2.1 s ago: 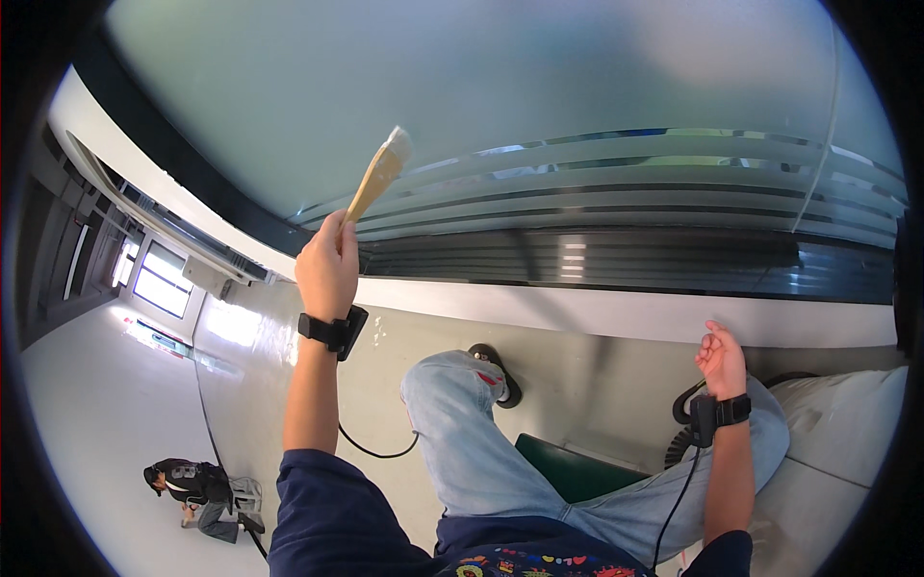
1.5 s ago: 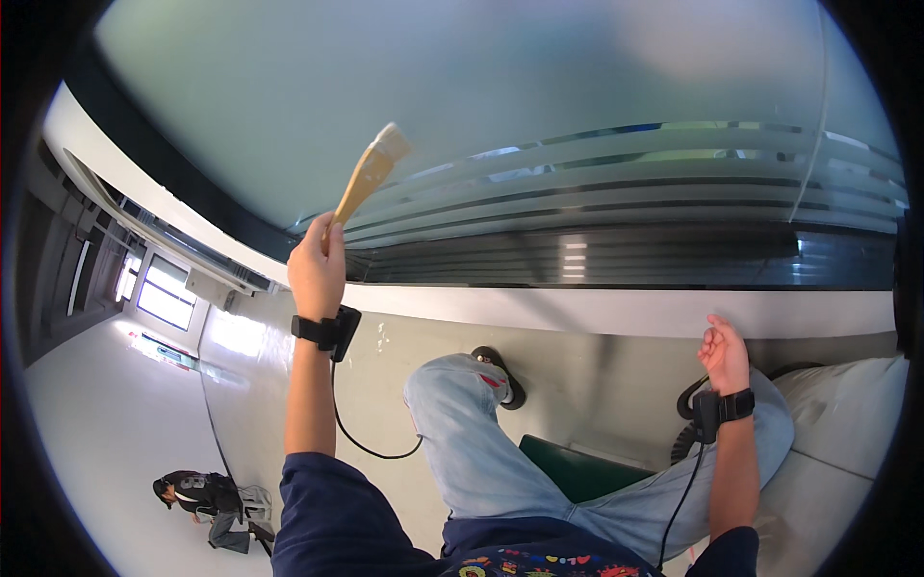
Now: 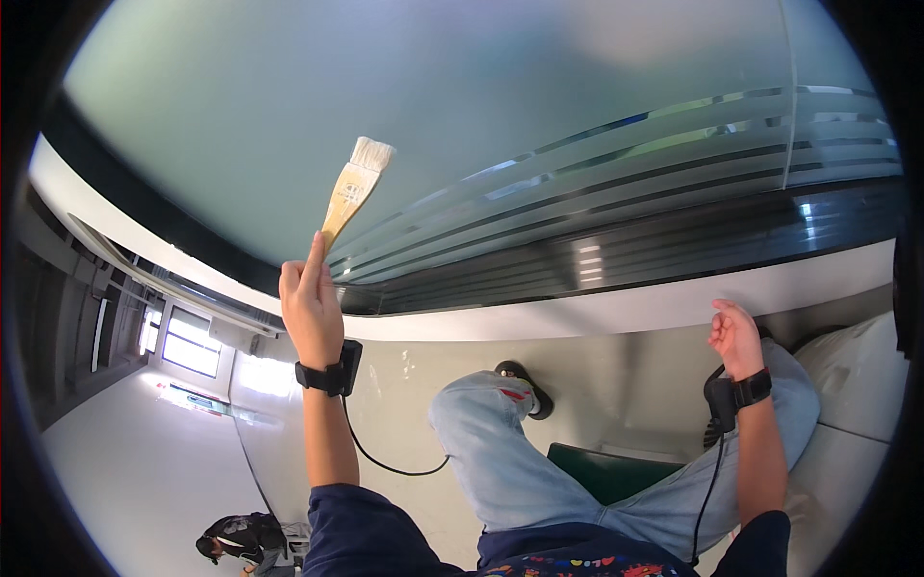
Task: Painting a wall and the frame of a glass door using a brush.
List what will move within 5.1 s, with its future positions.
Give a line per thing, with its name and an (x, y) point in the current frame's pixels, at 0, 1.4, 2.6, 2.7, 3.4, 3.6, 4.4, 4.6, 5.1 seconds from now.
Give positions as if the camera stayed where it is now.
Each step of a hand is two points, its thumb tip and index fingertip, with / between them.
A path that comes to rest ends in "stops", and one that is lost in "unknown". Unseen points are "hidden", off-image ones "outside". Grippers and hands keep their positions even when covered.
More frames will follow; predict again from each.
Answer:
wooden paintbrush with white bristles: (349, 193) (344, 268) (338, 230) (335, 233) (406, 223) (351, 243) (471, 240) (578, 258) (726, 309)
left hand: (322, 264)/(318, 232) (333, 300)/(326, 292) (323, 279)/(319, 266) (322, 281)/(317, 269) (370, 263)/(370, 255) (331, 280)/(333, 285) (429, 287)/(428, 280) (538, 313)/(546, 307) (611, 364)/(619, 357)
right hand: (725, 302)/(717, 301) (723, 302)/(715, 299) (725, 301)/(718, 300) (725, 301)/(718, 300) (724, 303)/(718, 304) (724, 302)/(719, 303) (716, 306)/(711, 306) (661, 333)/(649, 328) (696, 342)/(689, 329)

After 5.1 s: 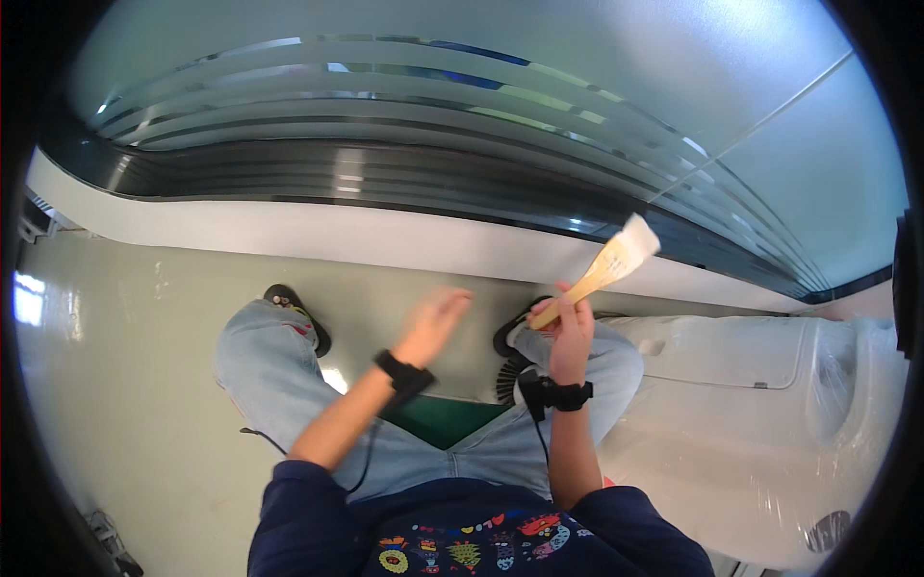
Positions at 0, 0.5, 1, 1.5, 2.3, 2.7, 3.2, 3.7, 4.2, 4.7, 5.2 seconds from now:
wooden paintbrush with white bristles: (603, 270) (681, 184) (717, 162) (734, 166) (841, 103) (750, 131) (814, 68) (707, 105) (714, 74) (745, 44) (618, 108)
left hand: (465, 299)/(467, 293) (314, 212)/(321, 212) (339, 210)/(343, 209) stops
right hand: (568, 291)/(557, 278) (678, 230)/(693, 203) (735, 201)/(737, 181) (745, 196)/(750, 181) (860, 136)/(858, 119) (775, 171)/(774, 146) (844, 121)/(844, 94) (748, 155)/(738, 120) (768, 114)/(758, 85) (786, 108)/(784, 76) (670, 155)/(656, 118)

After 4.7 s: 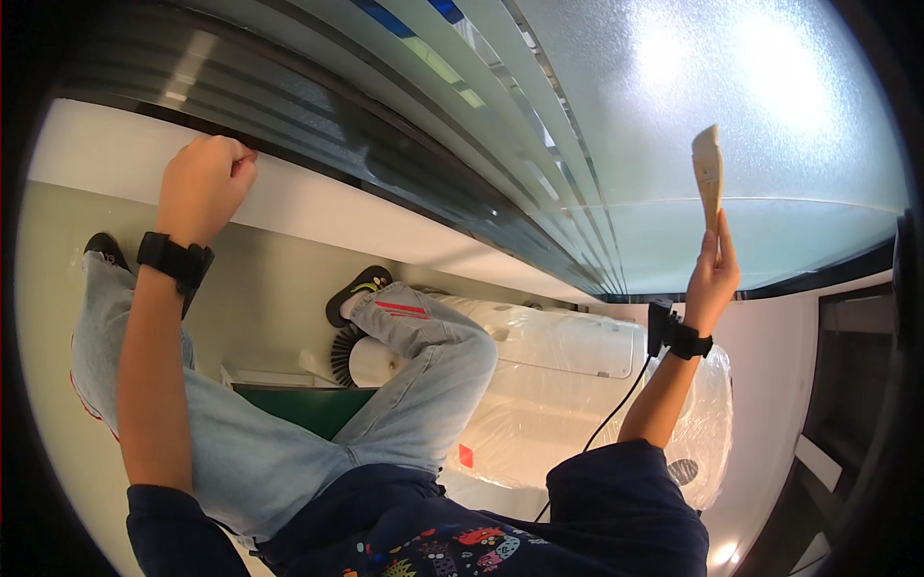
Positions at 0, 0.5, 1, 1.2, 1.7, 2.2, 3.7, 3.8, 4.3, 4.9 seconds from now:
wooden paintbrush with white bristles: (710, 182) (599, 170) (726, 203) (709, 197) (610, 206) (698, 211) (669, 235) (667, 239) (514, 211) (581, 205)
left hand: (247, 154)/(237, 159) (243, 156)/(237, 159) (241, 156)/(236, 156) (239, 154)/(235, 155) (239, 157)/(239, 154) (237, 157)/(236, 152) (230, 159)/(233, 151) (226, 162)/(230, 154) (204, 178)/(209, 169) (212, 174)/(217, 160)
right hand: (712, 232)/(721, 212) (624, 225)/(627, 196) (730, 241)/(743, 223) (709, 241)/(718, 223) (631, 246)/(634, 232) (696, 244)/(704, 233) (668, 259)/(670, 253) (656, 260)/(658, 255) (503, 243)/(514, 227) (569, 243)/(578, 234)

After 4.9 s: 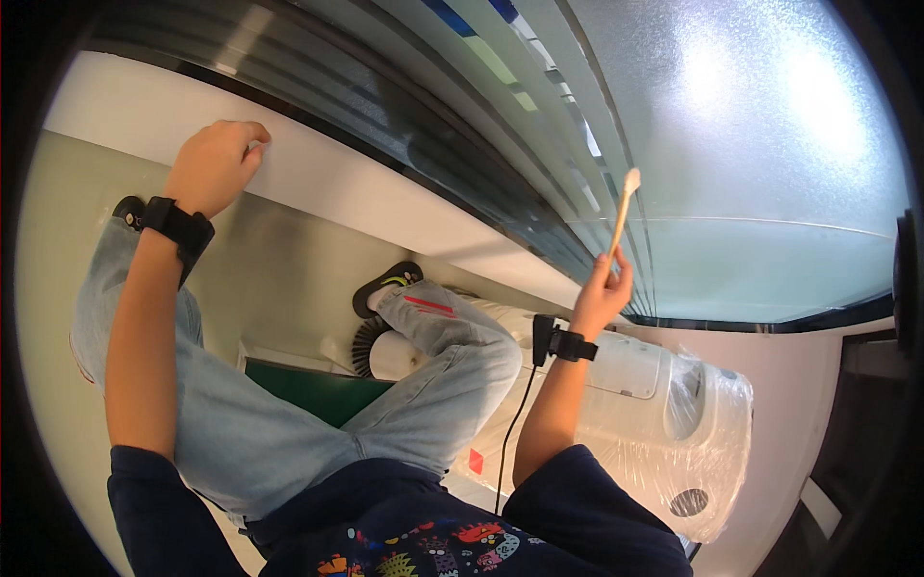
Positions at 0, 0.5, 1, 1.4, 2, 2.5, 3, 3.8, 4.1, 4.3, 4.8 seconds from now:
wooden paintbrush with white bristles: (622, 216) (593, 226) (586, 215) (563, 215) (474, 209) (455, 237) (424, 286) (609, 146) (693, 164) (453, 239) (126, 153)
left hand: (252, 143)/(259, 130) (260, 141)/(266, 130) (261, 141)/(267, 130) (259, 139)/(261, 132) (259, 141)/(263, 133) (262, 144)/(264, 135) (324, 252)/(328, 234) (600, 180)/(531, 175) (668, 182)/(650, 146) (400, 276)/(400, 247) (116, 212)/(113, 201)
right hand: (607, 253)/(616, 246) (594, 260)/(603, 251) (572, 254)/(583, 244) (562, 251)/(571, 239) (501, 260)/(512, 241) (468, 300)/(477, 278) (421, 340)/(415, 323) (458, 284)/(450, 271) (462, 283)/(453, 272) (455, 288)/(448, 275) (420, 291)/(414, 285)

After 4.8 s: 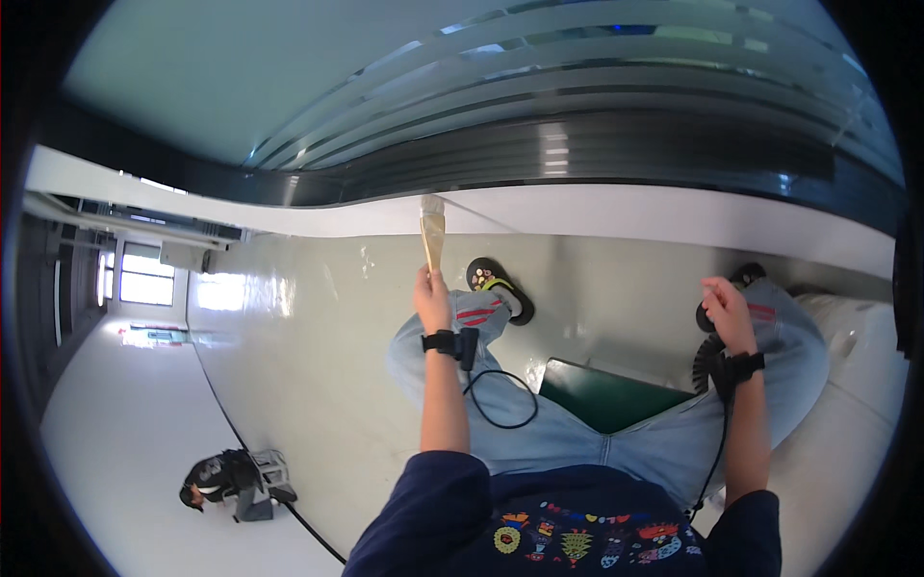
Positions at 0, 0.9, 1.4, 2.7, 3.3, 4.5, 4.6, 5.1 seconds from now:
wooden paintbrush with white bristles: (433, 237) (439, 241) (413, 243) (438, 238) (398, 239) (386, 237) (399, 236) (415, 239)
left hand: (436, 266)/(436, 262) (444, 269)/(447, 267) (416, 267)/(414, 259) (441, 264)/(443, 255) (408, 258)/(405, 250) (395, 262)/(390, 249) (407, 262)/(404, 248) (413, 267)/(412, 250)
right hand: (708, 290)/(705, 284) (697, 295)/(696, 280) (715, 292)/(715, 281) (708, 291)/(706, 284) (709, 294)/(706, 286) (673, 292)/(672, 285) (673, 294)/(672, 287) (666, 296)/(666, 289)

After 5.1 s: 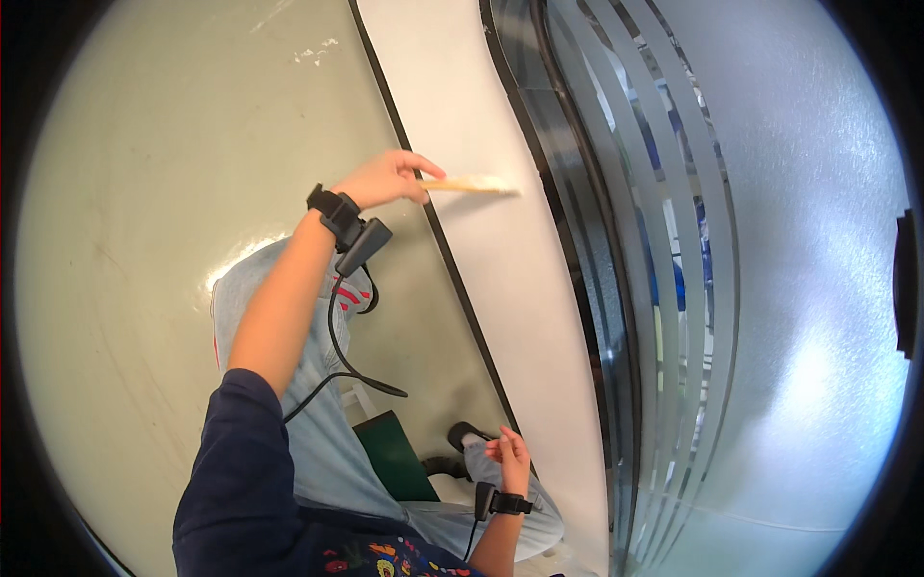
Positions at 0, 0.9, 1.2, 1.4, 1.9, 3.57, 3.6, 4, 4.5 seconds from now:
wooden paintbrush with white bristles: (465, 185) (474, 207) (429, 123) (460, 160) (475, 225) (469, 170) (472, 174) (468, 185) (462, 168)
left hand: (425, 194)/(441, 177) (429, 218)/(449, 204) (402, 155)/(411, 136) (425, 181)/(436, 163) (432, 230)/(451, 217) (423, 186)/(441, 171) (423, 190)/(442, 175) (425, 205)/(440, 191) (425, 190)/(437, 177)
right hand: (504, 434)/(501, 425) (536, 429)/(531, 421) (615, 433)/(594, 420) (619, 435)/(596, 427) (617, 433)/(580, 425) stops

